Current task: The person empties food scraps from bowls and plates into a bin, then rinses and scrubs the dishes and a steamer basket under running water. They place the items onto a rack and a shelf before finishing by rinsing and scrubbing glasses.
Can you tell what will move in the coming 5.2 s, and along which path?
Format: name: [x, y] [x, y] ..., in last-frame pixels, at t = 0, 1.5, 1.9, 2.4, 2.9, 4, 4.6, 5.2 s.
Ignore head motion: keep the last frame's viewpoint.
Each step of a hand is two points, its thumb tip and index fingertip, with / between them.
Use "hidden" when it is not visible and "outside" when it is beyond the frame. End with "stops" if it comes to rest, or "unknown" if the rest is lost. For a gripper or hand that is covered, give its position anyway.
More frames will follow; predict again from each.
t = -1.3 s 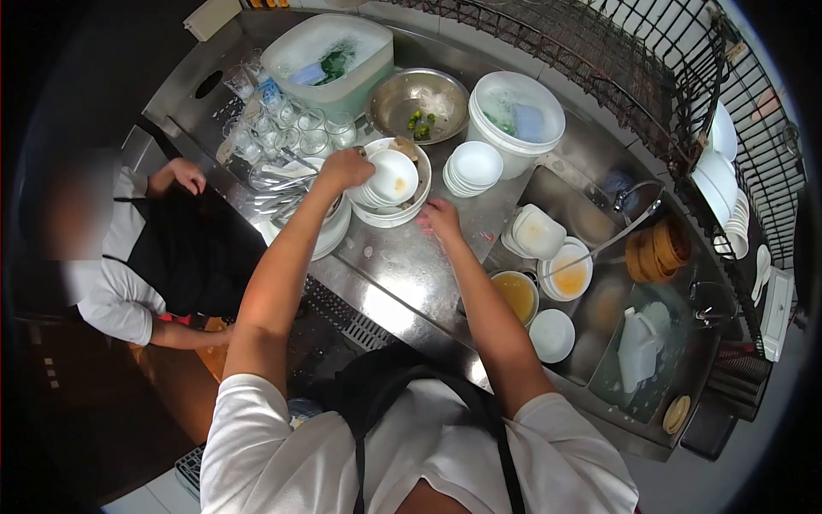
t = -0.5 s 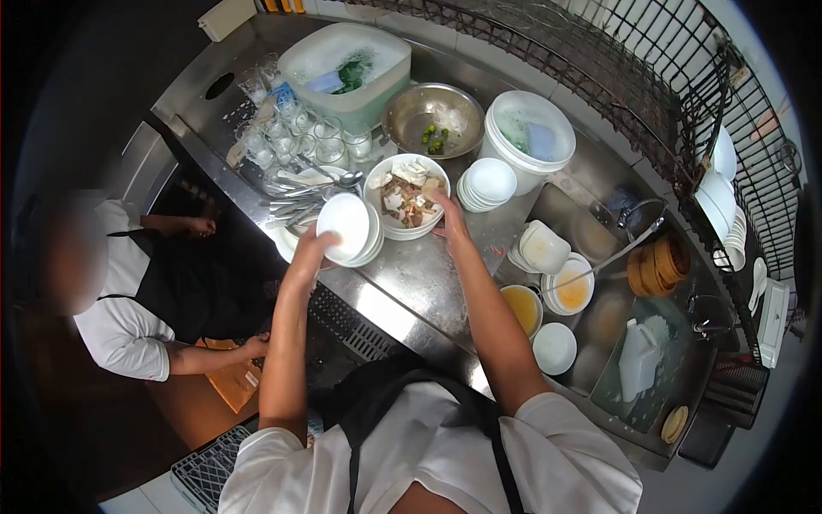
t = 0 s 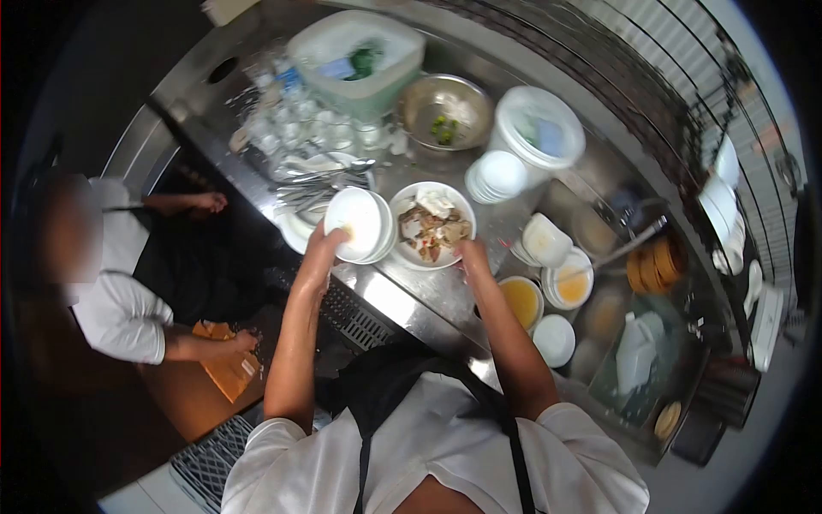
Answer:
stack of small white bowls: [358, 225] [595, 274] [584, 285] [590, 292] [591, 290] [585, 278] [456, 162] [436, 170]
left hand: [344, 232]/[347, 217] [579, 252]/[594, 254] [572, 266]/[585, 267] [577, 268]/[590, 272] [577, 264]/[590, 267] [584, 262]/[565, 259] [451, 160]/[437, 150] [422, 168]/[408, 169]
right hand: [454, 244]/[452, 230] [605, 286]/[612, 268] [596, 289]/[599, 276] [604, 298]/[615, 283] [606, 299]/[611, 284] [588, 279]/[583, 271] [467, 169]/[463, 164] [456, 217]/[472, 208]

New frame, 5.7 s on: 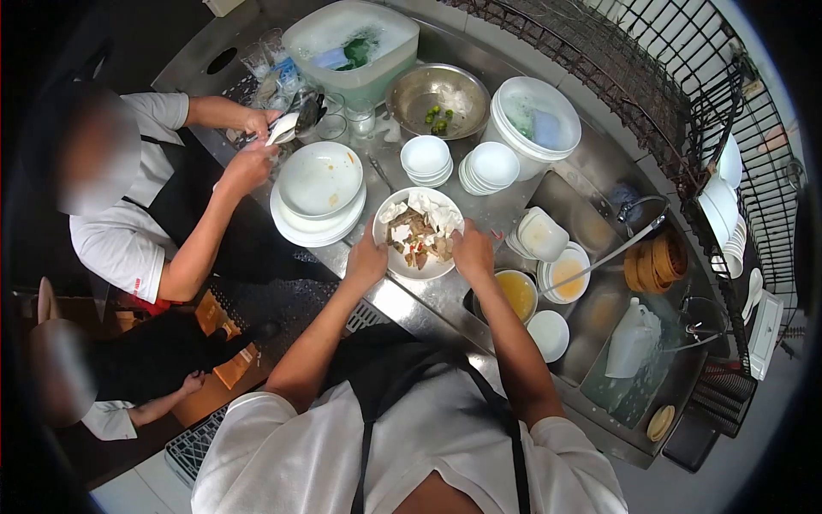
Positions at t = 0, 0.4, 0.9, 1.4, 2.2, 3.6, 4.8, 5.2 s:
large white serving bowl: [419, 233] [417, 231] [419, 124] [417, 43] [421, 39] [557, 260] [583, 277] [566, 284]
shallow white dish: hidden hidden hidden hidden hidden [592, 258] [569, 269] [569, 269]
clump of food scraps and napkins: [420, 230] [419, 228] [405, 122] [414, 87] [434, 117] [448, 115] stops
left hand: [381, 243]/[373, 218] [389, 254]/[380, 227] [372, 145]/[369, 113] [386, 53]/[396, 11] [383, 46]/[379, 13] [539, 254]/[534, 250] [569, 265]/[562, 248] [566, 303]/[568, 290]
right hand: [455, 233]/[465, 226] [456, 228]/[465, 225] [411, 135]/[414, 95] [427, 96]/[415, 92] [415, 86]/[411, 81] [635, 276]/[645, 258] [592, 298]/[595, 279] [581, 305]/[586, 290]

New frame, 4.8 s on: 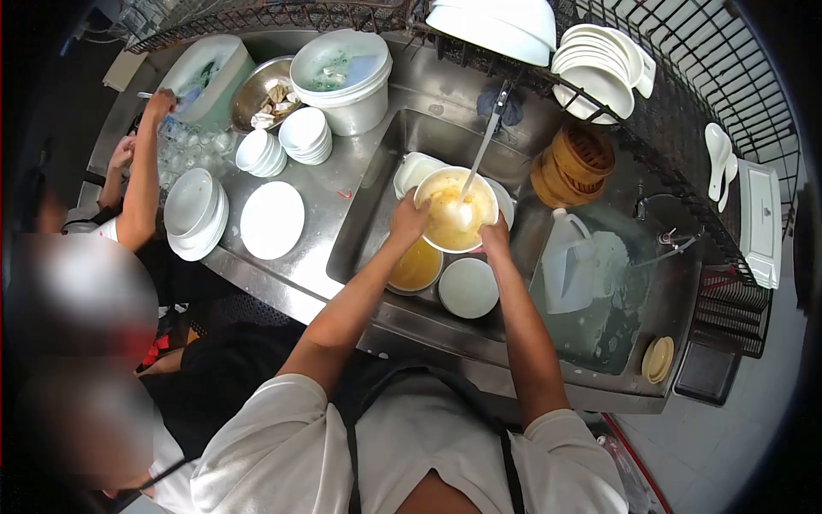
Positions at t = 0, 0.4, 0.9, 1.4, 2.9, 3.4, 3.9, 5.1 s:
large white serving bowl: [456, 209] [448, 223] [454, 265] [470, 282] [462, 287] stops
small round white plate: [272, 220] [272, 220] [272, 220] [272, 220] [484, 234] [485, 212] stops
stack of wide white bowls: [191, 204] [191, 204] [191, 204] [191, 204] [191, 204] [191, 208] [218, 229] [404, 258]
left hand: [429, 200]/[419, 184] [456, 245]/[456, 229] [379, 179]/[374, 187] [221, 140]/[219, 148] [267, 90]/[243, 81] [184, 228]/[185, 236] [204, 264]/[205, 253] [187, 238]/[189, 244]
right hand: [482, 231]/[484, 208] [474, 242]/[480, 223] [483, 277]/[482, 256] [496, 278]/[497, 262] [488, 244]/[489, 242] [484, 221]/[479, 222] [404, 229]/[400, 231] [420, 243]/[427, 228]

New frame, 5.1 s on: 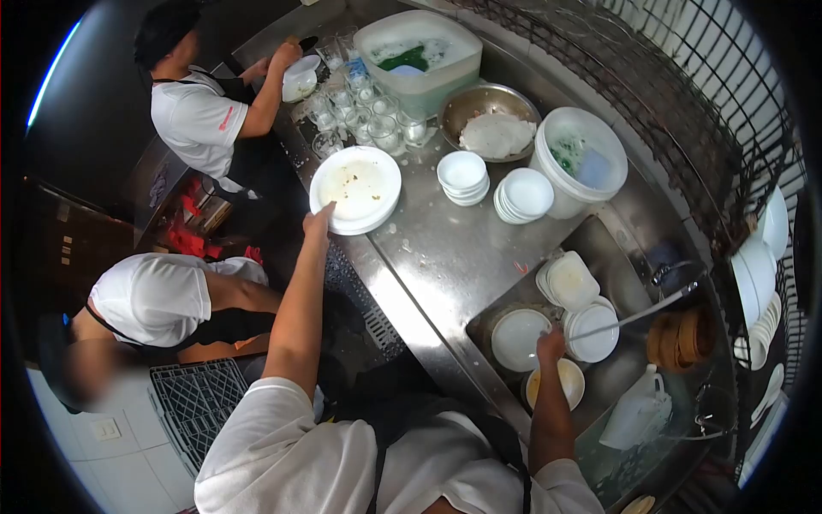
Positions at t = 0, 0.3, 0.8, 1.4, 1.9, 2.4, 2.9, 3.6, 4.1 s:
stack of large white plates: [356, 189] [359, 200] [465, 313] [605, 330] [577, 351] [587, 366] [586, 351] [591, 372] [584, 375]
left hand: [332, 203]/[326, 208] [341, 226]/[333, 216] [427, 320]/[427, 296] [572, 294]/[585, 300] [543, 308]/[553, 314] [560, 315]/[560, 321] [553, 308]/[558, 312] [563, 317]/[569, 323] [559, 307]/[570, 320]
right hand: [540, 334]/[552, 324] [533, 319]/[546, 309] [502, 305]/[508, 290] [618, 362]/[630, 357] [604, 362]/[613, 355] [593, 402]/[603, 398] [604, 378]/[613, 365] [598, 402]/[608, 384] [575, 421]/[591, 402]

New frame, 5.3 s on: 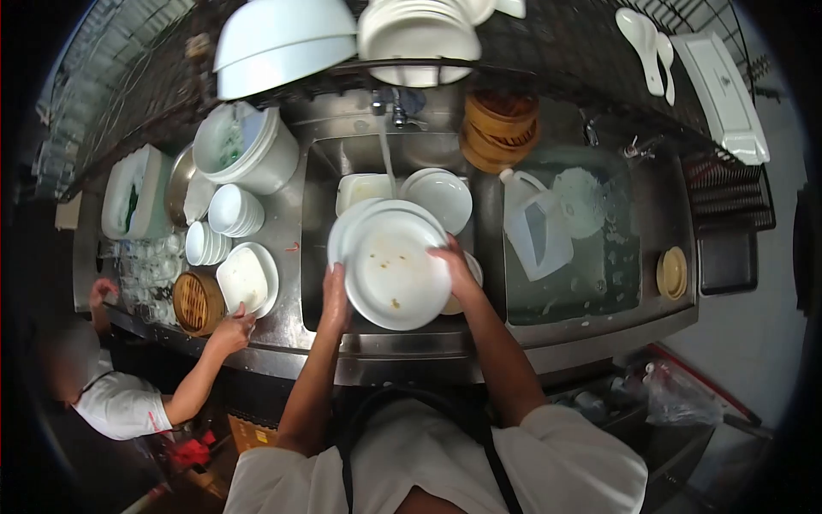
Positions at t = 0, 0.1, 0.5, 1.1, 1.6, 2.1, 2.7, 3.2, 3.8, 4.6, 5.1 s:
small round white plate: [439, 202] [439, 202] [439, 202] [439, 202] [435, 202] [415, 204] [443, 191] [452, 206] [434, 196] stops
stack of large white plates: [392, 263] [379, 259] [364, 262] [361, 288] [357, 272] [359, 270] [400, 234] [420, 205] [432, 207] stops
square white dish: [243, 280] [243, 280] [243, 280] [243, 280] [243, 280] [243, 280] [243, 280] [243, 280] [243, 280] [243, 282] [332, 257]
left hand: [344, 262]/[349, 253] [344, 270]/[337, 256] [339, 283]/[326, 271] [342, 317]/[327, 303] [339, 299]/[327, 288] [343, 294]/[332, 286] [379, 244]/[365, 242] [405, 213]/[389, 211] [411, 204]/[409, 206] [232, 311]/[224, 311] [222, 320]/[227, 320]
right hand: [432, 251]/[432, 233] [408, 228]/[409, 222] [376, 212]/[380, 217] [373, 180]/[381, 186] [444, 204]/[460, 194] [429, 204]/[443, 208] [456, 190]/[471, 173] [467, 197]/[481, 177] [453, 195]/[465, 190] [295, 231]/[301, 238] [347, 272]/[350, 260]

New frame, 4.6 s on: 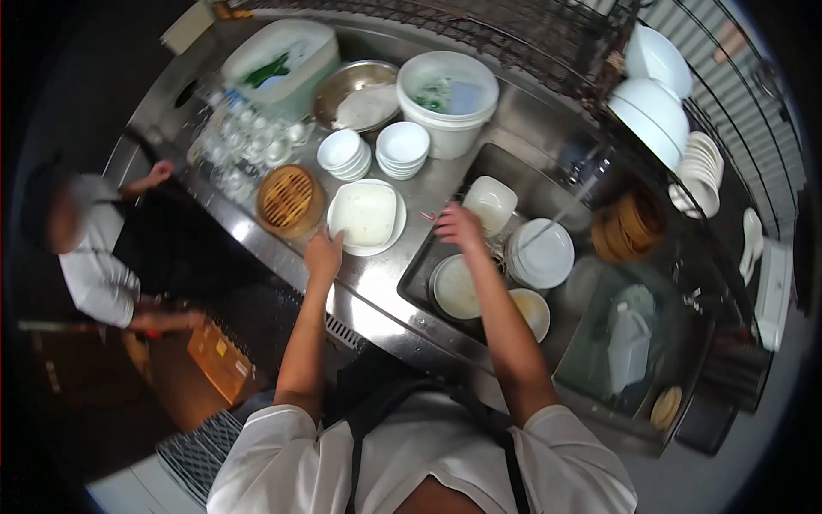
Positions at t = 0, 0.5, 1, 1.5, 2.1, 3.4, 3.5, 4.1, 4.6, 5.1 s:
square white dish: [363, 215] [460, 246] [535, 213] [489, 203] stops
bamboo steamer basket: [289, 200] [289, 200] [291, 200] [299, 234] [595, 295] [647, 299] [652, 337] [540, 510] outside hidden
left hand: [337, 233]/[326, 227] [341, 238]/[338, 240] [268, 214]/[260, 212] [269, 250]/[263, 240] [575, 288]/[565, 267] [594, 205]/[591, 209] [584, 175]/[589, 184] [491, 262]/[486, 266] [472, 302]/[466, 295] [444, 298]/[443, 293]
right hand: [454, 207]/[447, 214] [473, 267]/[476, 259] [543, 239]/[552, 235] [500, 230]/[505, 229] [602, 301]/[607, 295] [625, 302]/[660, 302] [636, 329]/[661, 342] [524, 509]/[525, 498] [536, 459]/[535, 456] [608, 429]/[598, 433]

